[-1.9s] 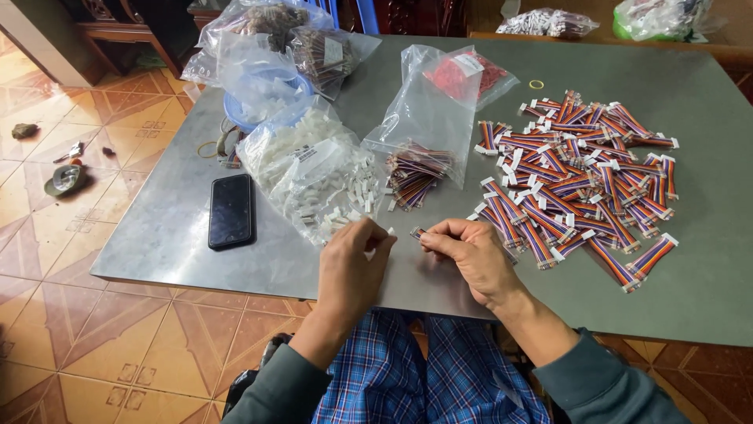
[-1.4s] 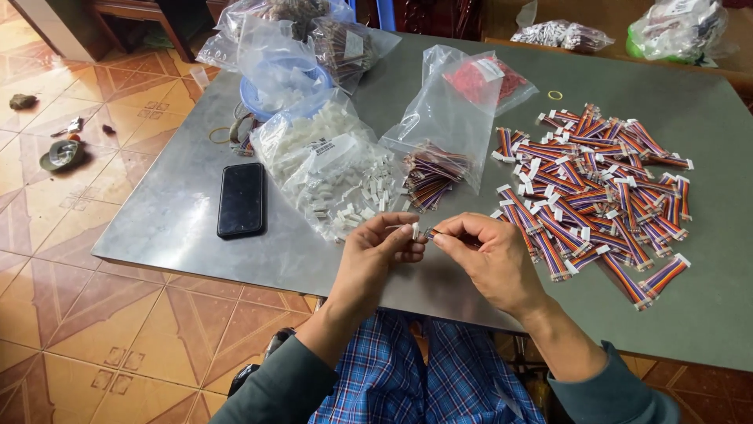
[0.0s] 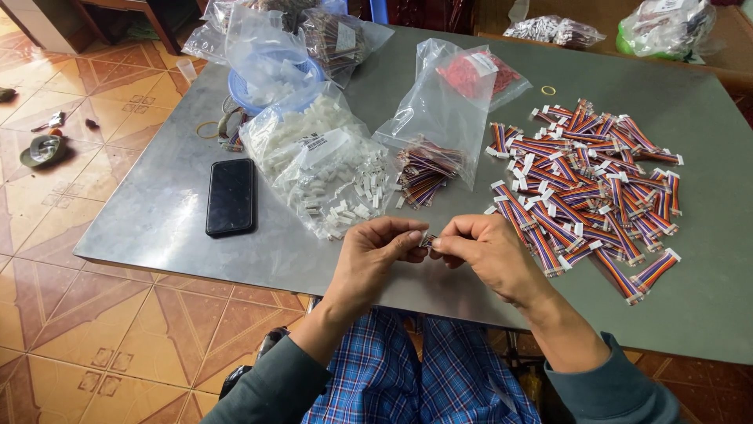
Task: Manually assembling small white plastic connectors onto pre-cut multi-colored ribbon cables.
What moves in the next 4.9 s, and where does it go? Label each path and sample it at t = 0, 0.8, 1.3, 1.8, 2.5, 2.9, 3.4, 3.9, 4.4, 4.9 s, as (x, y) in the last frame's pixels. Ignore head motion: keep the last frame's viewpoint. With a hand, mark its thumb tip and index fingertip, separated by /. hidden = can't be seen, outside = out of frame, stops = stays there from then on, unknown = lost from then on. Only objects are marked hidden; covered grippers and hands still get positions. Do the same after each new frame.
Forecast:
multi-colored ribbon cable: (434, 243) (433, 240) (434, 245) (434, 244) (447, 250) (440, 243) (435, 246) stops

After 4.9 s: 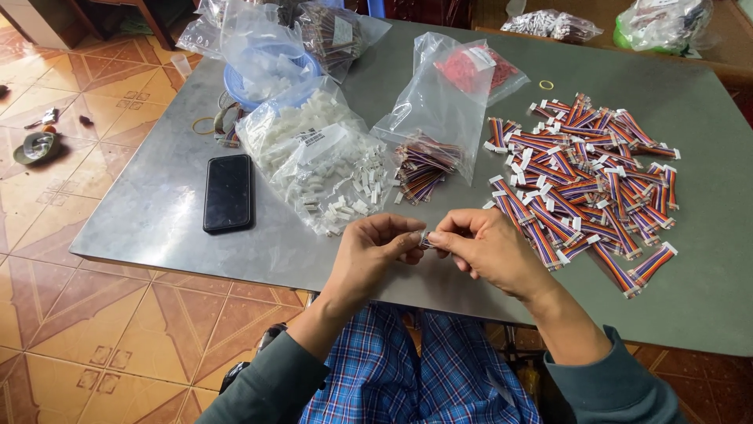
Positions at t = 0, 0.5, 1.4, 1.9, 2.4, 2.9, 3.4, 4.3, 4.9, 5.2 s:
left hand: (420, 238)/(422, 226) (419, 234)/(421, 225) (416, 233)/(417, 223) (414, 234)/(418, 223) (414, 236)/(419, 226) (410, 233)/(416, 223) (409, 233)/(414, 222) (417, 221)/(423, 235) stops
right hand: (432, 240)/(434, 251) (431, 248)/(436, 253) (423, 245)/(429, 247) (425, 237)/(424, 240) (423, 239)/(424, 240) (420, 244)/(421, 248) (413, 241)/(416, 250) (420, 233)/(418, 242) (422, 245)/(423, 248) (419, 243)/(416, 249)

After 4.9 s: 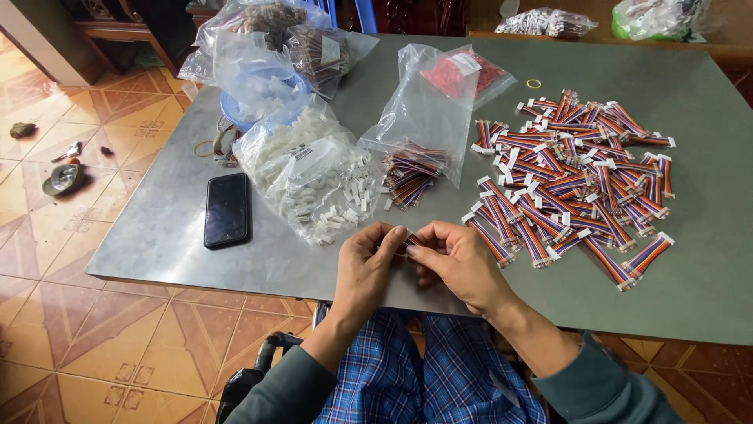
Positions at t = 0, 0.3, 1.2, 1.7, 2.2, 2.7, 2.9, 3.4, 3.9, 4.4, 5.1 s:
multi-colored ribbon cable: (415, 241) (415, 240) (485, 231) (480, 238) (481, 242) stops
small white plastic connector: (407, 234) (411, 232) (464, 221) (457, 222) hidden hidden hidden hidden (451, 229) (451, 229) hidden
multi-colored ribbon cable: hidden hidden hidden (400, 192) (419, 222) (414, 215) (413, 221) (421, 239) (412, 272) (421, 276) (435, 249)
left hand: (401, 227)/(407, 244) (404, 230)/(412, 243) (396, 199)/(398, 190) (392, 198)/(397, 191) (412, 247)/(402, 241) (408, 249)/(412, 248) (413, 248)/(415, 250) (422, 266)/(423, 269) (408, 243)/(404, 241) (409, 240)/(405, 245) (349, 224)/(352, 213)
right hand: (408, 249)/(409, 252) (404, 247)/(403, 253) (464, 234)/(463, 236) (461, 232)/(458, 232) (420, 225)/(421, 230) (396, 236)/(400, 240) (397, 246)/(400, 240) (406, 236)/(410, 233) (390, 258)/(401, 265) (400, 267)/(410, 272) (415, 235)/(417, 246)

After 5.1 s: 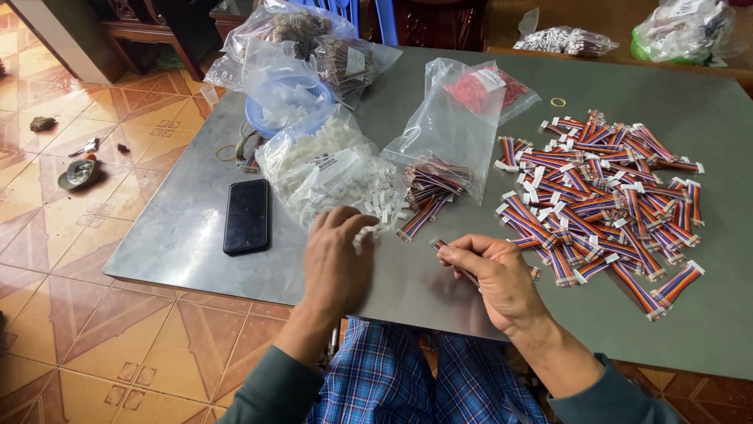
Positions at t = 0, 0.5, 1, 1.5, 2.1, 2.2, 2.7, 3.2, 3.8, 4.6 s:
multi-colored ribbon cable: (460, 266) (446, 256) (452, 248) (459, 254) (458, 254) (457, 256) (450, 260) (451, 262) (448, 257) (450, 255)
small white plastic connector: hidden hidden (422, 240) (428, 245) (433, 250) (433, 251) (438, 255) (438, 257) (433, 255) (433, 252)
left hand: (373, 236)/(376, 225) (392, 234)/(392, 225) (422, 242)/(424, 234) (423, 244)/(428, 235) (428, 249)/(432, 239) (429, 250)/(433, 240) (434, 257)/(436, 243) (437, 261)/(439, 244) (431, 261)/(434, 247) (427, 256)/(432, 243)
right hand: (440, 250)/(441, 261) (433, 254)/(436, 263) (442, 249)/(445, 259) (440, 254)/(442, 264) (446, 256)/(446, 266) (448, 258)/(449, 269) (448, 262)/(449, 271) (447, 267)/(453, 273) (446, 263)/(445, 268) (437, 261)/(440, 264)

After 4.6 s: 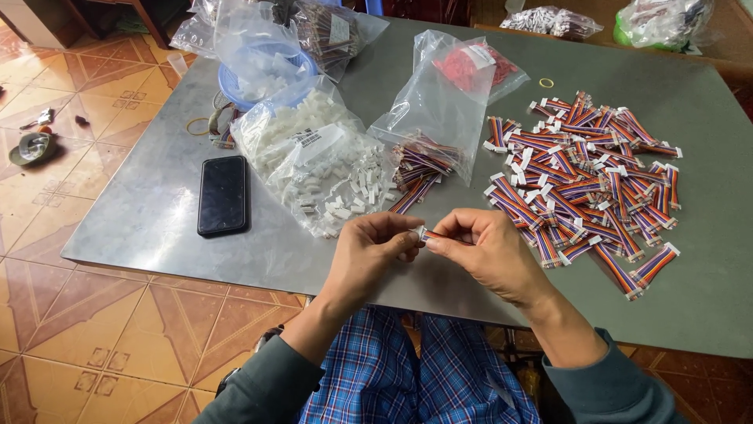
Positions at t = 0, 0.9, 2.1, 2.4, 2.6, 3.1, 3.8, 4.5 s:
left hand: (416, 238)/(420, 224) (416, 237)/(421, 225) (420, 238)/(420, 222) (416, 236)/(421, 224) (414, 235)/(419, 223) (409, 236)/(417, 224) (406, 220)/(415, 214) (419, 224)/(421, 235)

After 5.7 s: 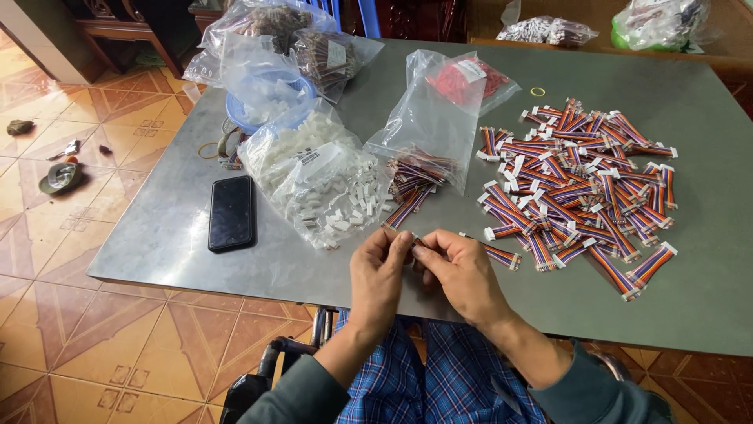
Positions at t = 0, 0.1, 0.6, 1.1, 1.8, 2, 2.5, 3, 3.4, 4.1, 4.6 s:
multi-colored ribbon cable: (420, 244) (423, 245) (470, 260) (469, 261) hidden hidden hidden hidden hidden hidden hidden
small white plastic connector: (415, 238) (418, 239) (451, 231) (451, 231) hidden hidden hidden hidden hidden hidden hidden
multi-colored ribbon cable: (405, 210) (405, 210) (405, 215) (406, 220) (414, 238) (416, 235) (419, 245) (426, 261) (417, 274) (426, 279) (410, 254)
left hand: (410, 231)/(417, 249) (413, 235)/(420, 251) (390, 228)/(399, 216) (402, 249)/(396, 217) (420, 265)/(402, 225) (418, 263)/(402, 219) (420, 276)/(409, 220) (421, 268)/(419, 236) (416, 251)/(414, 248) (421, 250)/(417, 253) (406, 238)/(407, 249)
right hand: (416, 248)/(413, 262) (416, 248)/(412, 260) (449, 239)/(449, 244) (447, 243)/(448, 245) (410, 260)/(414, 253) (405, 259)/(411, 252) (408, 259)/(412, 254) (415, 251)/(417, 255) (401, 268)/(406, 273) (410, 271)/(415, 276) (404, 258)/(406, 268)

